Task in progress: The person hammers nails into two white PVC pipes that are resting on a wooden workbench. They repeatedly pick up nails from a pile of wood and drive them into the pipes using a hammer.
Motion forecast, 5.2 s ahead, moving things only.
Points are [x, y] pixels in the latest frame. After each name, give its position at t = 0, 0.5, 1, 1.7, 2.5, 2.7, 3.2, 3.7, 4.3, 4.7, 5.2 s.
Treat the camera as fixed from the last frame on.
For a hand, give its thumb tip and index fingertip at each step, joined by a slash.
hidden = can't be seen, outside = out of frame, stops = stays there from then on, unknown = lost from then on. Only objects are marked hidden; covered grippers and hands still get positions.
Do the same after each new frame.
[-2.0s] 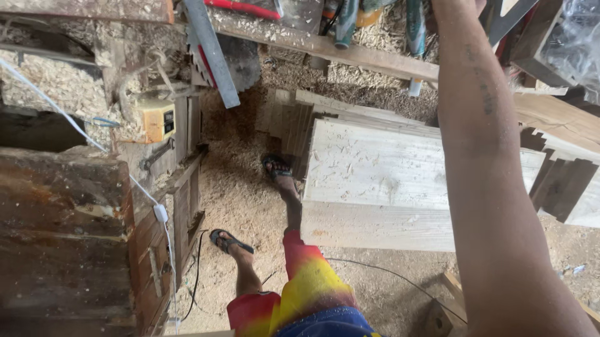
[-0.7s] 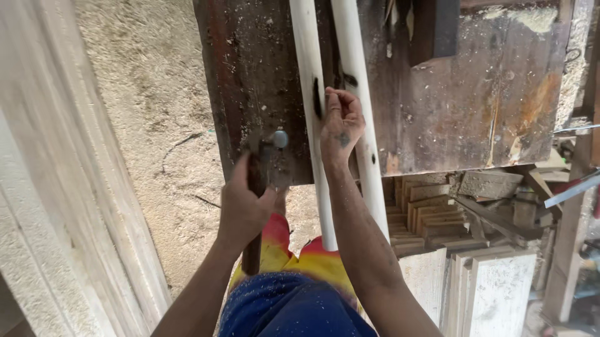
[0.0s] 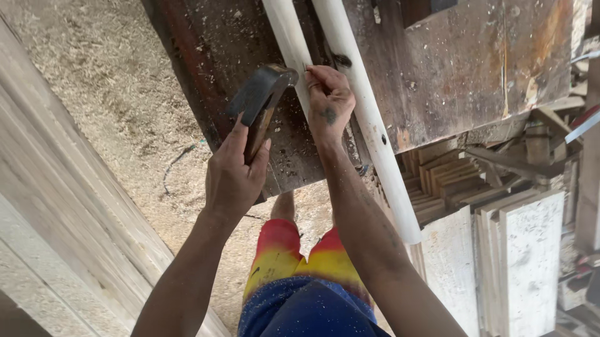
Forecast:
claw hammer with wooden handle: [260, 110] [298, 98] [295, 87] [285, 110] [268, 98] [264, 94] [269, 90] [296, 111] [296, 96] [295, 98] [290, 103]
white pole with a long dark mark: [304, 84] [304, 84] [297, 55] [296, 65] [300, 93] [298, 91] [302, 98] [303, 99] [303, 99] [304, 107] [308, 105]
left hand: [268, 143]/[250, 109] [286, 130]/[288, 89] [289, 126]/[292, 84] [288, 137]/[288, 106] [283, 132]/[266, 99] [285, 132]/[252, 92] [286, 135]/[266, 98] [299, 149]/[290, 107] [310, 116]/[296, 107] [302, 108]/[289, 95] [305, 110]/[293, 94]
right hand: [310, 74]/[310, 67] [311, 83]/[313, 76] [296, 86]/[325, 69] [295, 90]/[317, 81] [299, 119]/[323, 93] [298, 122]/[322, 96] [300, 122]/[323, 95] [299, 121]/[324, 96] [300, 121]/[325, 94] [303, 122]/[322, 96] [309, 119]/[328, 93]

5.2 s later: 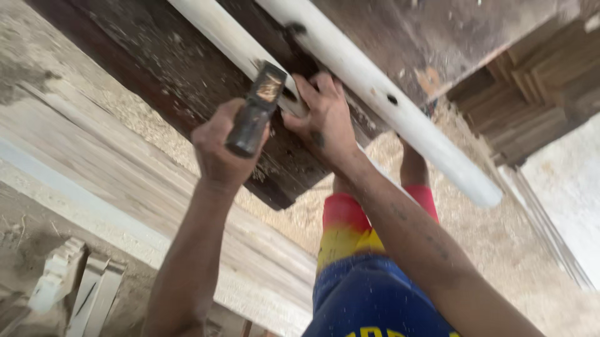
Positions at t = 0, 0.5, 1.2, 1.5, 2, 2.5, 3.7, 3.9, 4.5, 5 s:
claw hammer with wooden handle: [255, 112] [260, 99] [264, 96] [244, 115] [270, 98] [216, 117] [263, 183] [273, 197] stops
white pole with a long dark mark: [289, 95] [290, 98] [292, 97] [289, 97] [297, 99] [284, 95] [288, 115] [290, 130] [315, 149] [303, 138]
white pole with two round dark spots: [380, 99] [380, 99] [380, 99] [380, 99] [380, 99] [380, 99] [380, 99] [380, 99] [380, 99] [375, 130]
left hand: [269, 115]/[250, 104] [263, 108]/[246, 103] [269, 112]/[251, 101] [263, 114]/[246, 105] [269, 106]/[247, 103] [249, 134]/[241, 132] [294, 192]/[265, 190] [345, 187]/[337, 167] [276, 133]/[319, 113] [372, 213]/[354, 201]
right hand: [290, 114]/[297, 76] [289, 120]/[298, 80] [292, 120]/[300, 79] [289, 117]/[300, 80] [289, 114]/[296, 79] [290, 119]/[302, 80] [397, 248]/[390, 226] [410, 270]/[406, 253] [421, 271]/[416, 247] [465, 223]/[450, 208]

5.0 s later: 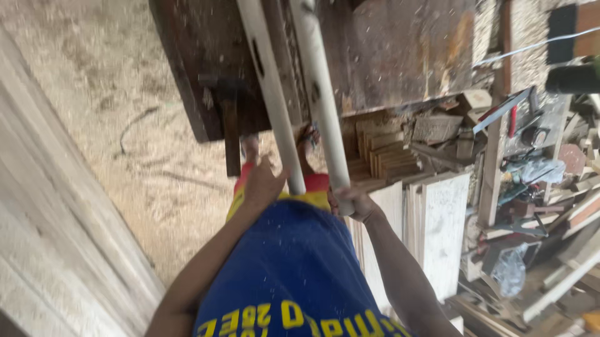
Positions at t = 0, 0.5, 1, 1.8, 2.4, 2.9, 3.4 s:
claw hammer with wooden handle: [229, 112] [229, 112] [229, 112] [229, 112] [229, 112] [216, 124] [405, 112]
white pole with a long dark mark: [272, 94] [279, 113] [279, 113] [279, 113] [266, 92] [249, 48] [254, 46]
white pole with two round dark spots: [323, 103] [332, 139] [331, 140] [332, 126] [313, 100] [289, 41] [297, 47]
left hand: [290, 166]/[277, 160] [337, 148]/[337, 141] [321, 134]/[326, 128] [323, 129]/[332, 133] [300, 136]/[289, 132] [239, 177]/[233, 174] [316, 154]/[263, 132]
right hand: [338, 192]/[330, 188] [369, 206]/[343, 228] [352, 212]/[335, 219] [342, 216]/[359, 208] [326, 210]/[344, 190] [308, 166]/[326, 150] [381, 115]/[380, 119]

